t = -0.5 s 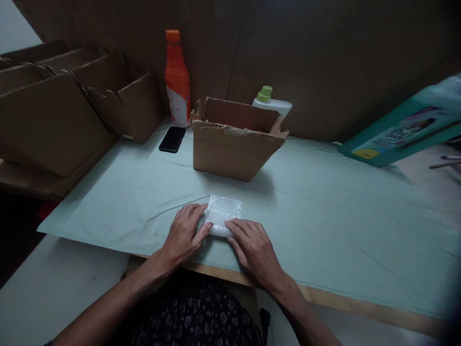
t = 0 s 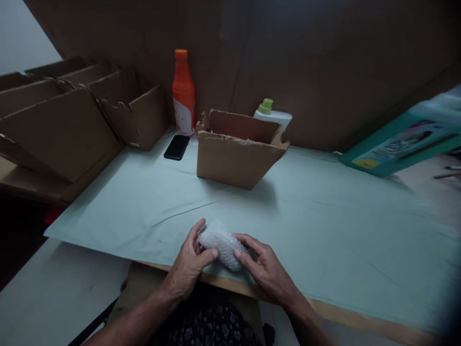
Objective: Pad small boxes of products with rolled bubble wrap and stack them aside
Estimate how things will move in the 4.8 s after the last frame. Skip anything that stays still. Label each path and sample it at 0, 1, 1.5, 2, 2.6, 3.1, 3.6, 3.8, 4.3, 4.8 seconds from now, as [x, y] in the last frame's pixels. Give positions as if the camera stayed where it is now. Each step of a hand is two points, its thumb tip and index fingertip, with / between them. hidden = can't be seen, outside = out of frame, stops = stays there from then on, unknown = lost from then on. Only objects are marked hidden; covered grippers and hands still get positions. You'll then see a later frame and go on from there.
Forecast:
bubble wrap strip: [222, 245] [253, 204] [281, 168] [191, 189] [182, 190] [183, 189] [195, 197] [152, 188] [96, 177] [93, 161]
small cardboard box with red snack packets: [238, 152] [238, 170] [219, 204] [225, 201] [227, 200] [221, 197] [236, 201] [190, 181] [108, 159] [106, 149]
left hand: [220, 246]/[204, 220] [215, 177]/[223, 180] [163, 218]/[179, 216] [166, 215]/[180, 210] [169, 208]/[181, 205] [168, 213]/[150, 188] [201, 221]/[194, 202] [158, 207]/[151, 198] [120, 198]/[89, 187] [124, 189]/[105, 177]

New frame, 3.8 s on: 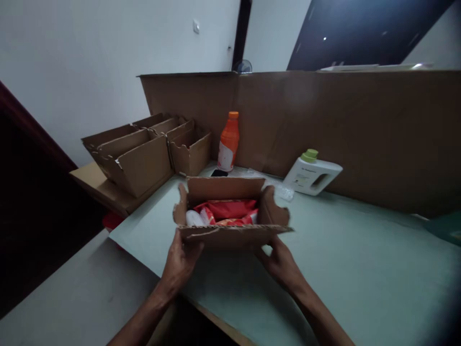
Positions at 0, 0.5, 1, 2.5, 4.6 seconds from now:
bubble wrap strip: [196, 219] [152, 199] [153, 186] hidden hidden
small cardboard box with red snack packets: [229, 219] [165, 186] [165, 178] [180, 186] [180, 186]
left hand: [199, 239]/[192, 227] [166, 221]/[147, 206] [169, 213]/[156, 199] [182, 238]/[176, 222] [134, 168]/[131, 164]
right hand: [251, 243]/[252, 235] [189, 191]/[192, 178] [186, 198]/[181, 189] [263, 252]/[263, 230] [236, 273]/[237, 234]

